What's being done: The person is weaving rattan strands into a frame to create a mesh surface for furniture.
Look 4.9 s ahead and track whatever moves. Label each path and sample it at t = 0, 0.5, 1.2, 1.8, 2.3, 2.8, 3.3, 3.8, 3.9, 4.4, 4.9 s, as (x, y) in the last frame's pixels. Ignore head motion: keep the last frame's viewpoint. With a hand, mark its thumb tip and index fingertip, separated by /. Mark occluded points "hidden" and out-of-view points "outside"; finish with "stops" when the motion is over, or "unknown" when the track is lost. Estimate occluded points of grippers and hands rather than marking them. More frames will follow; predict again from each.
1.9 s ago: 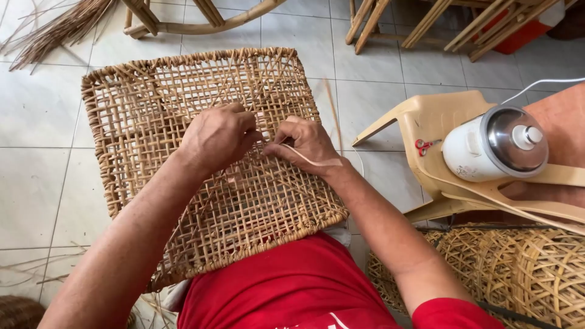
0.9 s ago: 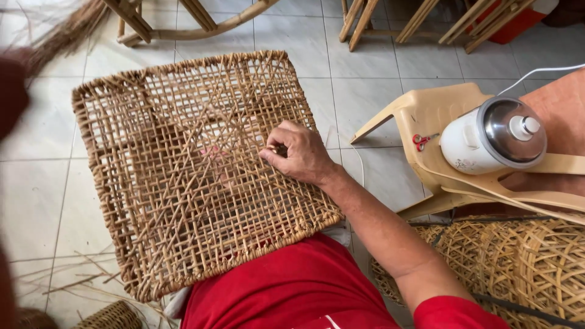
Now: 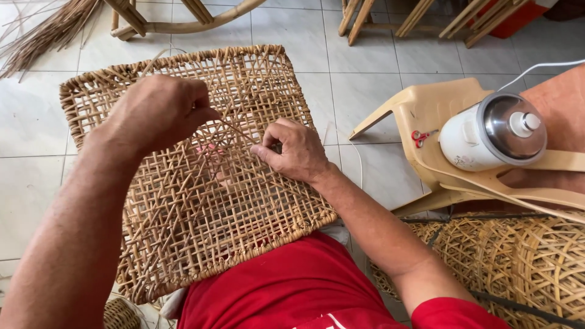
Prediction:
long thin rattan strand: (238, 131) (229, 129) (258, 139) (216, 128) (132, 106) (156, 99) (290, 130) (115, 132) outside (327, 185) (184, 50)
left hand: (209, 113)/(195, 117) (190, 107)/(175, 112) (249, 132)/(235, 144) (161, 111)/(140, 114) unknown
right hand: (257, 148)/(270, 149) (263, 144)/(270, 147) (269, 146)/(268, 142) (272, 140)/(264, 140) (239, 138)/(231, 139) (296, 121)/(290, 146) (240, 121)/(218, 105) (247, 220)/(206, 155) (257, 225)/(195, 119) (246, 154)/(224, 141) (328, 125)/(287, 131)

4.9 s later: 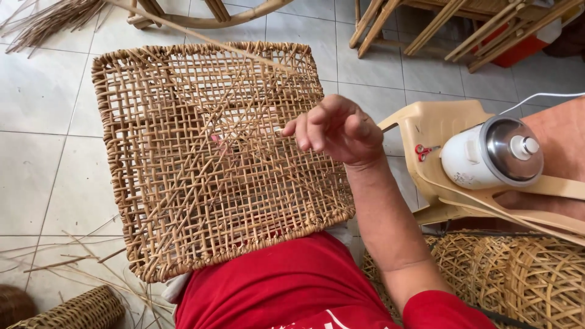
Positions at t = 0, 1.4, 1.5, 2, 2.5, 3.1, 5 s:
long thin rattan strand: (210, 41) (357, 161) (362, 155) (389, 164) (371, 174) (389, 96) (453, 178)
left hand: (55, 39)/(52, 60) (232, 100)/(219, 130) (216, 109)/(208, 135) (214, 106)/(213, 124) (240, 119)/(251, 132) (237, 102)/(251, 106) (280, 194)/(307, 159)
right hand: (356, 121)/(317, 123) (282, 100)/(257, 97) (299, 96)/(275, 103) (320, 91)/(295, 102) (278, 126)/(264, 128) (313, 111)/(295, 102) outside

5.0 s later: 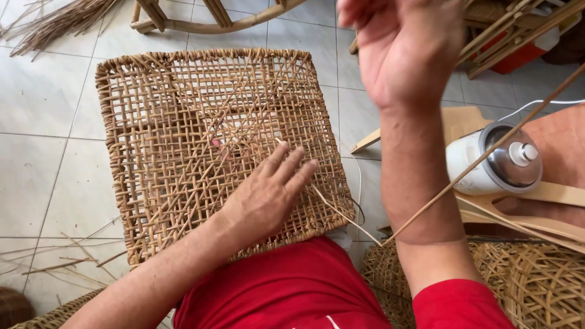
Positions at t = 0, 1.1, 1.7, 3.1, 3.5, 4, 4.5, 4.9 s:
long thin rattan strand: (457, 180) (424, 136) (385, 115) (404, 179) (402, 194) (399, 209) (396, 183) (383, 210)
left hand: (285, 196)/(312, 162) (320, 218)/(322, 177) (313, 219)/(324, 180) (312, 225)/(318, 188) (286, 223)/(282, 226) (262, 138)/(259, 142) (264, 125)/(259, 131) (265, 122)/(256, 123)
right hand: outside (305, 133)/(295, 134) (287, 119)/(280, 132) (293, 161)/(284, 153) (287, 171)/(279, 164) (288, 175)/(280, 170) (312, 147)/(296, 134) (273, 150)/(274, 141)

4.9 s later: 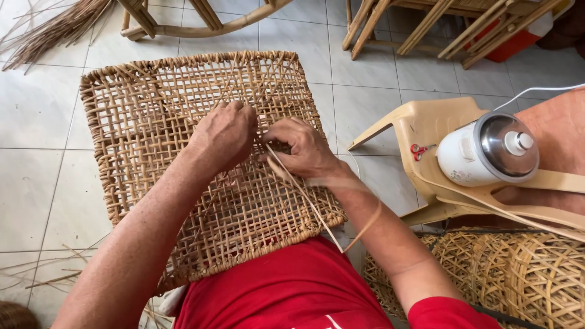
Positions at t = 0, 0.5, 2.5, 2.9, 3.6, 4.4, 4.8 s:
long thin rattan strand: (375, 208) (363, 195) (268, 135) (277, 94) (277, 81) (248, 123) (254, 135)
left hand: (252, 126)/(244, 126) (192, 82)/(191, 92) (160, 98)/(165, 58) (189, 40)/outside (264, 106)/(258, 105) (228, 101)/(228, 96) (243, 120)/(233, 116)
right hand: (261, 154)/(262, 144) (262, 150)/(266, 147) (270, 146)/(271, 149) (270, 144)/(273, 150) (268, 140)/(271, 147) (269, 144)/(272, 143) (270, 143)/(268, 141)

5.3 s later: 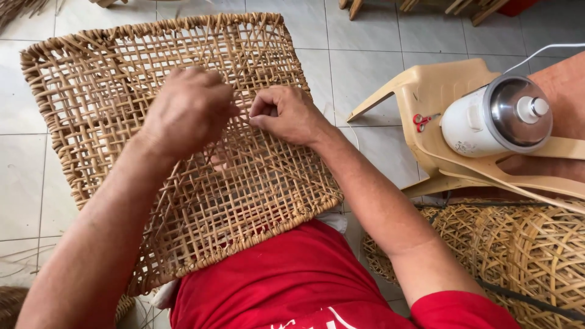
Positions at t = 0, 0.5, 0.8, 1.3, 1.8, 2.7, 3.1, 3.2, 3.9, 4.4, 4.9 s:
woven rattan mesh frame: (188, 144) (184, 141) (183, 141) (182, 144) (181, 143) (186, 141) (185, 142) (184, 142) (180, 142) (181, 144) (178, 159)
long thin rattan strand: (243, 111) (236, 113) (219, 109) (244, 127) (245, 116) (242, 110) (239, 116) (238, 117) (234, 120) (237, 120) (168, 107)
left hand: (232, 103)/(219, 112) (215, 105)/(201, 101) (176, 86)/(166, 84) (221, 105)/(219, 83) (230, 105)/(215, 110) (215, 105)/(204, 105) (217, 111)/(201, 113) (218, 113)/(204, 118) (207, 112)/(198, 117) (204, 110)/(188, 116) (104, 96)/(97, 100)
right hand: (254, 122)/(254, 120) (264, 123)/(257, 122) (258, 126)/(251, 123) (258, 126)/(262, 125) (254, 122)/(260, 122) (266, 111)/(260, 109) (264, 115)/(257, 119) (262, 115)/(253, 120) (272, 122)/(258, 126) (273, 121)/(259, 129) (206, 106)/(181, 87)

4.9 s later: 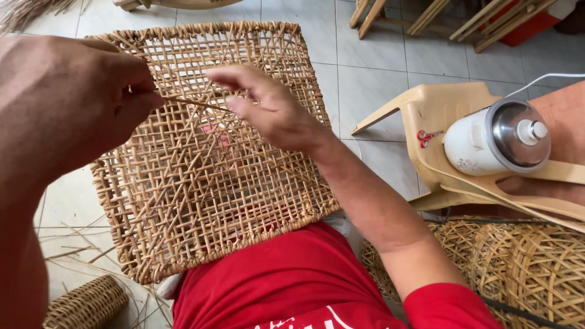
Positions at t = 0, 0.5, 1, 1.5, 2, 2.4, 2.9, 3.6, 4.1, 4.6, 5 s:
long thin rattan strand: (197, 103) (148, 84) (298, 98) (320, 123) (365, 231) (302, 188) (382, 61) (385, 54) (283, 9) (288, 23) (295, 17)
left hand: (142, 88)/(135, 91) (18, 61)/(13, 67) (185, 92)/(180, 110) (204, 95)/(201, 108) (237, 112)/(230, 126) (218, 112)/(219, 120) (202, 111)/(216, 111) (240, 147)/(260, 136) (283, 194)/(300, 181) (294, 200)/(307, 176) (296, 202)/(309, 177)
right hand: (233, 104)/(212, 85) (255, 116)/(248, 122) (246, 106)/(224, 67) (253, 100)/(242, 89) (267, 105)/(256, 110) (274, 113)/(263, 107) (298, 99)/(277, 100) (318, 88)/(301, 95) (276, 127)/(267, 130) (271, 119)/(264, 130) (277, 107)/(270, 120)

